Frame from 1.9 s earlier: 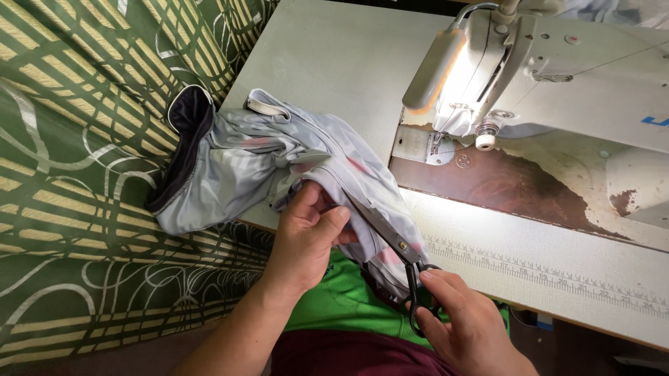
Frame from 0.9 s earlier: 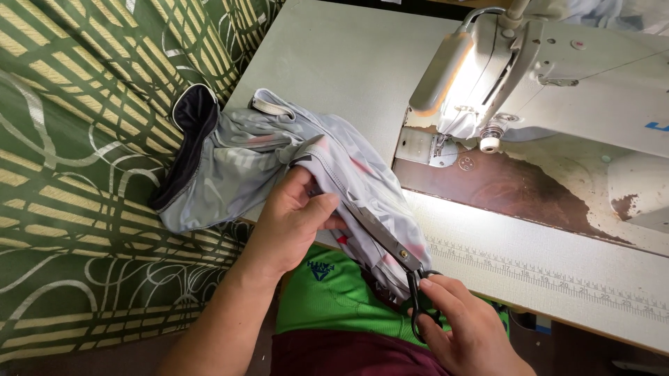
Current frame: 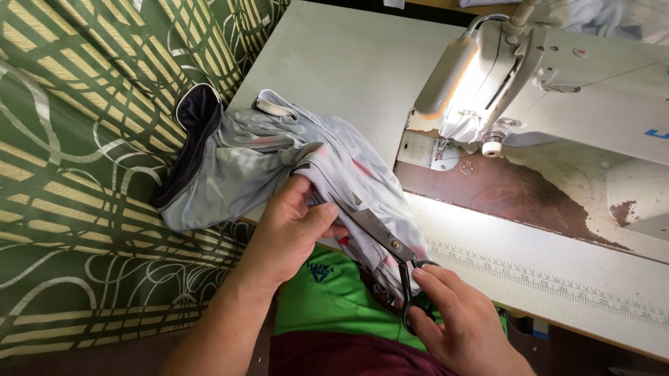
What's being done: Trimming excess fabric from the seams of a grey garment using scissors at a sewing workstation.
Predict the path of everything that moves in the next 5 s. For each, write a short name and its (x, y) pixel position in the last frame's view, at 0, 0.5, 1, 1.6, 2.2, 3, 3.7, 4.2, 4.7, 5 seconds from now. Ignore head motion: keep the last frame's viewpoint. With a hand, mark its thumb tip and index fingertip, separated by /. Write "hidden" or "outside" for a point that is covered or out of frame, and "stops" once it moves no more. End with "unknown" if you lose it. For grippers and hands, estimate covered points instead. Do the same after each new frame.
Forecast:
grey garment with dark collar: (284, 162) (284, 162) (301, 168) stops
black-handled scissors: (398, 248) (401, 248) (410, 248) (424, 293) (433, 300) (439, 298) (423, 275) stops
left hand: (336, 205)/(341, 174) (337, 206)/(344, 183) (286, 90)/(292, 109) (352, 187)/(349, 167) (357, 185)/(363, 180) (361, 205)/(367, 201) (361, 205)/(365, 201) (359, 204)/(363, 201) (371, 216)/(375, 214) (367, 216)/(374, 211)
right hand: (412, 308)/(419, 272) (419, 309)/(419, 280) (427, 311)/(425, 285) (442, 352)/(441, 328) (452, 356)/(451, 337) (458, 357)/(460, 333) (429, 337)/(443, 304) stops

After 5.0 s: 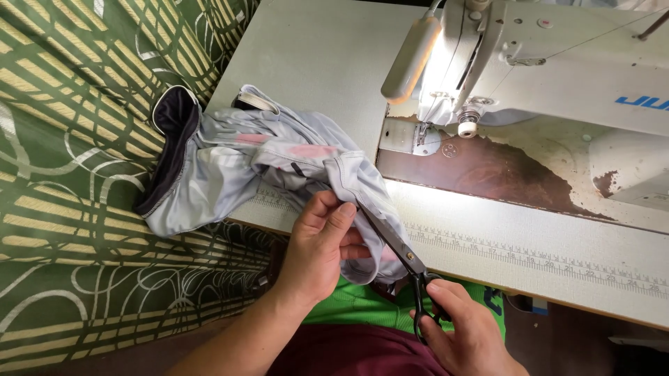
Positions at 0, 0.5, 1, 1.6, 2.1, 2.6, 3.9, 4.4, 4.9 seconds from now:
black-handled scissors: (411, 258) (416, 276) (415, 266) (412, 262) (415, 272) (413, 262) (411, 260) stops
left hand: (348, 208)/(356, 202) (342, 196)/(347, 189) (344, 205)/(353, 203) (342, 205)/(351, 201) (339, 192)/(350, 193) (345, 204)/(361, 203) (343, 200)/(353, 198) (346, 203)/(357, 207) (348, 206)/(356, 210)
right hand: (424, 319)/(432, 287) (436, 334)/(439, 305) (428, 326)/(439, 288) (426, 323)/(436, 287) (435, 330)/(437, 303) (427, 322)/(434, 288) (424, 318)/(430, 287) (423, 313)/(430, 279) (423, 315)/(429, 284)

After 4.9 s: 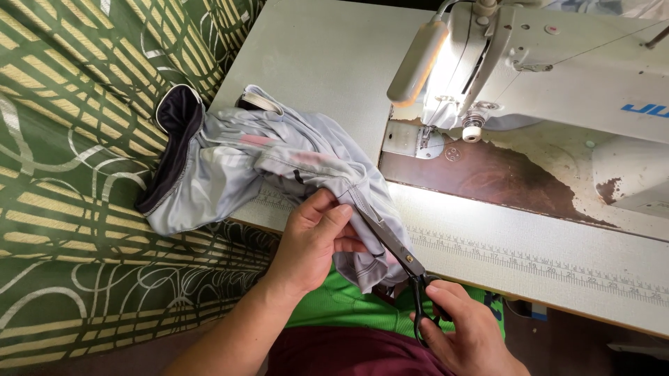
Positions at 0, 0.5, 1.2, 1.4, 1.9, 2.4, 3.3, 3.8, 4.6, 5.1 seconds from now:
left hand: (351, 208)/(358, 213) (345, 200)/(357, 194) (357, 214)/(365, 219) (356, 214)/(364, 220) (358, 216)/(365, 221) (358, 220)/(368, 225) (358, 223)/(367, 222) (360, 222)/(370, 222) (358, 234)/(357, 183) (365, 237)/(361, 187)

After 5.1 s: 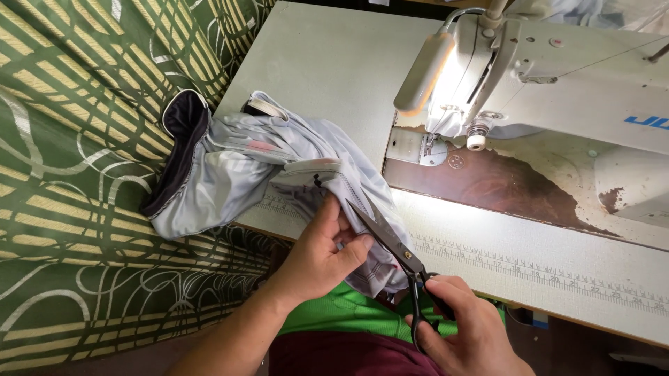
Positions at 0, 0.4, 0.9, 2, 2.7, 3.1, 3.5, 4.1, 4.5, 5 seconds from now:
grey garment with dark collar: (279, 170) (279, 171) (280, 170) (277, 168) (273, 170) (270, 169) (270, 170) (302, 176) (267, 164) (265, 165)
black-handled scissors: (409, 257) (406, 258) (409, 259) (408, 255) (403, 252) (395, 245) (399, 246) (416, 248) (414, 267) (408, 259)
left hand: (370, 242)/(367, 192) (371, 241)/(368, 191) (353, 222)/(355, 203) (346, 215)/(347, 184) (334, 202)/(334, 167) (332, 209)/(332, 172) (334, 205)/(335, 174) (315, 91)/(324, 112) (360, 195)/(363, 166) (358, 213)/(367, 175)
right hand: (421, 321)/(432, 282) (423, 320)/(425, 286) (422, 319)/(423, 294) (425, 316)/(422, 293) (418, 314)/(422, 280) (412, 308)/(419, 272) (420, 306)/(420, 280) (429, 314)/(429, 292) (426, 326)/(427, 303) (416, 317)/(425, 287)

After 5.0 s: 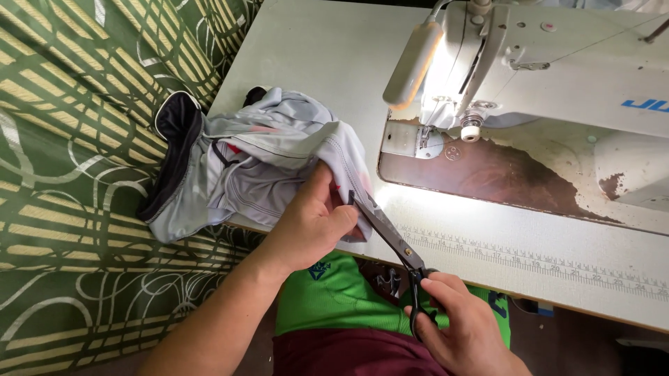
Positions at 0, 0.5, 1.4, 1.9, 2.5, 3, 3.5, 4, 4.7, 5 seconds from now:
black-handled scissors: (409, 254) (408, 249) (413, 248) (412, 245) (414, 245) (411, 240) (415, 243) (415, 238) stops
left hand: (355, 210)/(364, 171) (355, 213)/(367, 172) (359, 198)/(367, 163) (358, 203)/(367, 174) (359, 195)/(368, 177) (362, 197)/(367, 181) (352, 187)/(357, 169) (353, 190)/(354, 181) (339, 174)/(341, 140) (347, 183)/(348, 149)
right hand: (419, 312)/(427, 281) (417, 308)/(429, 275) (427, 308)/(431, 279) (426, 307)/(433, 277) (427, 305)/(434, 275) (427, 304)/(431, 278) (429, 301)/(435, 274) (430, 301)/(432, 275) (428, 297)/(434, 272) (424, 293)/(434, 263)

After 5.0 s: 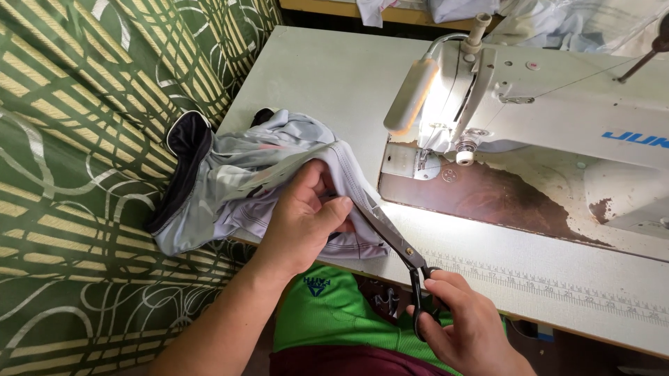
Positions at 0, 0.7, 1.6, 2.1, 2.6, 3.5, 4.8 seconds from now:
grey garment with dark collar: (263, 180) (265, 180) (259, 180) (261, 181) (259, 180) (239, 180) (260, 181)
black-handled scissors: (410, 253) (410, 249) (407, 256) (407, 262) (401, 257) (400, 263) (404, 263)
left hand: (348, 201)/(351, 169) (358, 208)/(360, 186) (324, 176)/(337, 183) (347, 203)/(345, 175) (349, 221)/(350, 186) (290, 161)/(301, 160) (347, 207)/(314, 137)
right hand: (422, 311)/(431, 281) (423, 310)/(427, 283) (423, 319)/(419, 297) (421, 323)/(420, 299) (415, 321)/(417, 289) (417, 325)/(418, 302) (417, 325)/(419, 295)

